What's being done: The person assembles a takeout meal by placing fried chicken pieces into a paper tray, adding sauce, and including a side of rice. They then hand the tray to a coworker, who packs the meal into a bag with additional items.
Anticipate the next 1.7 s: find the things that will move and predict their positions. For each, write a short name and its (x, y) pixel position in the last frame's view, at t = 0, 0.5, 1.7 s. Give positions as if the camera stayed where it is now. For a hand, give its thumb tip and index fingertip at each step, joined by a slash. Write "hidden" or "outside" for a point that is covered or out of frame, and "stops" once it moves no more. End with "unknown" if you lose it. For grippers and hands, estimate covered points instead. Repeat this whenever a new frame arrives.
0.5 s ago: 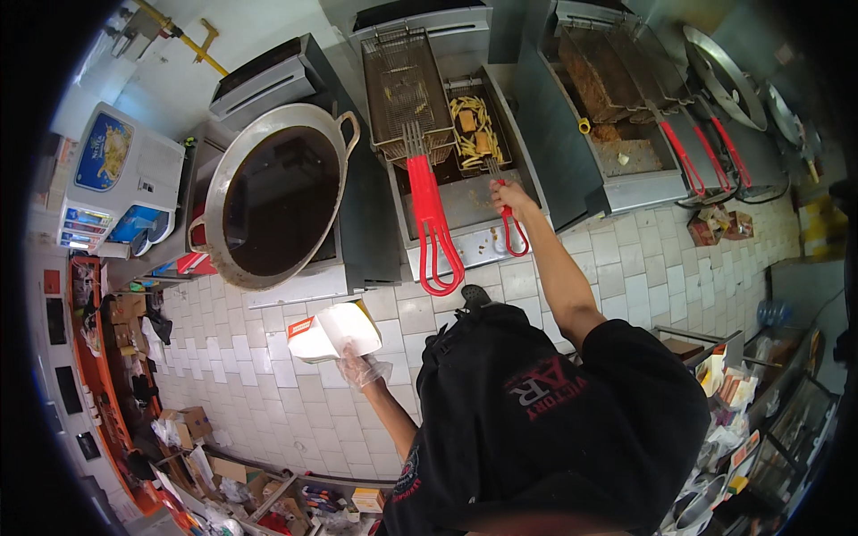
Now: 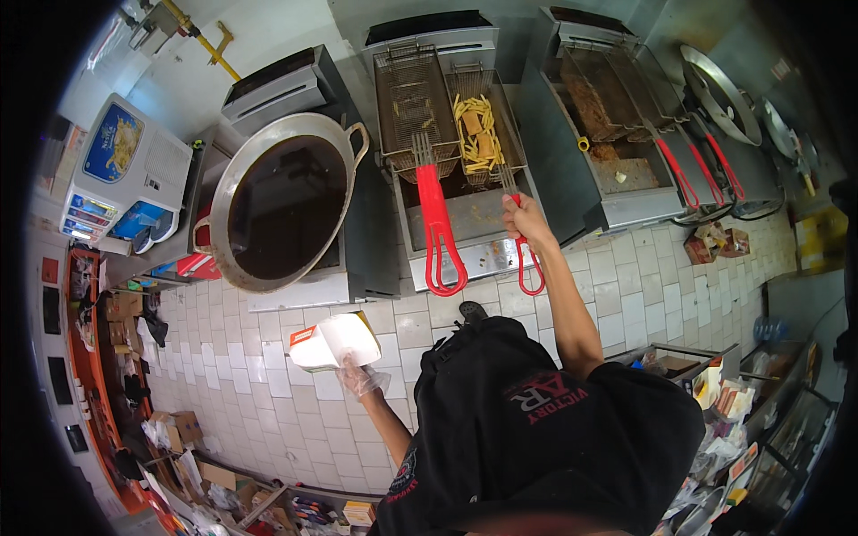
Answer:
wire fryer basket with red handle, holding fries: (481, 134) (482, 116) (447, 89)
right hand: (503, 194)/(507, 206) (515, 162)/(507, 166) (493, 177)/(483, 180)

